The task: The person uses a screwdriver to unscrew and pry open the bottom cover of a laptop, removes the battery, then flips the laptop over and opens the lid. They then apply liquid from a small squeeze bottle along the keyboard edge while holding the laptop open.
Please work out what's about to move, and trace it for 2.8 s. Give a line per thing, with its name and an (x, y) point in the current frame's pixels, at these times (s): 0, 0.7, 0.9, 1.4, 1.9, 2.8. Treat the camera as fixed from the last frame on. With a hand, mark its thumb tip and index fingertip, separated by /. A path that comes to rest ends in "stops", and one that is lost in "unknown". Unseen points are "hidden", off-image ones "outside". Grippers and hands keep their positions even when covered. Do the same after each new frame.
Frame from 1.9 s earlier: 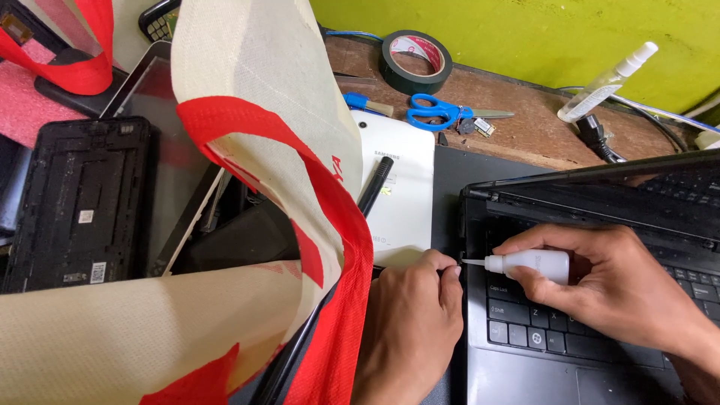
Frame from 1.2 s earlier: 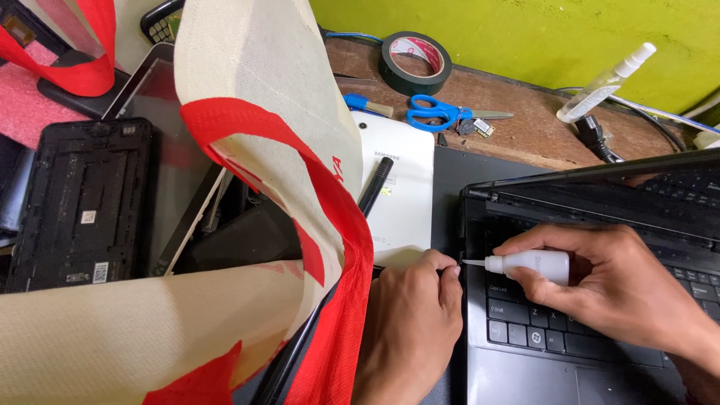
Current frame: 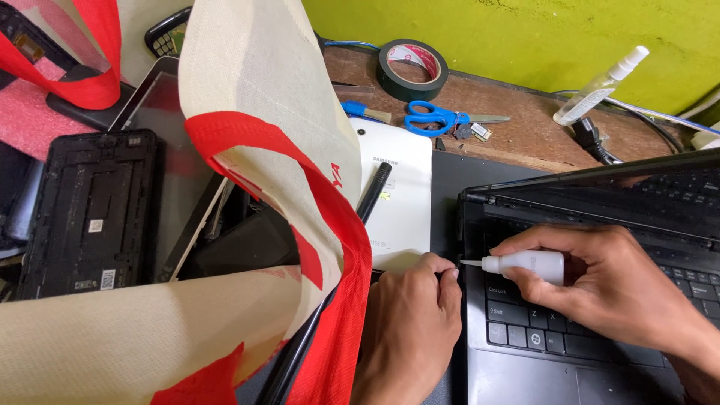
small white squeeze bottle: (525, 266) (525, 264) (526, 262) (524, 264) (529, 250) (523, 248)
right hand: (513, 277)/(498, 266) (513, 275)/(495, 262) (515, 273)/(497, 258) (514, 274)/(499, 261) (519, 263)/(502, 249) (512, 261)/(495, 242)

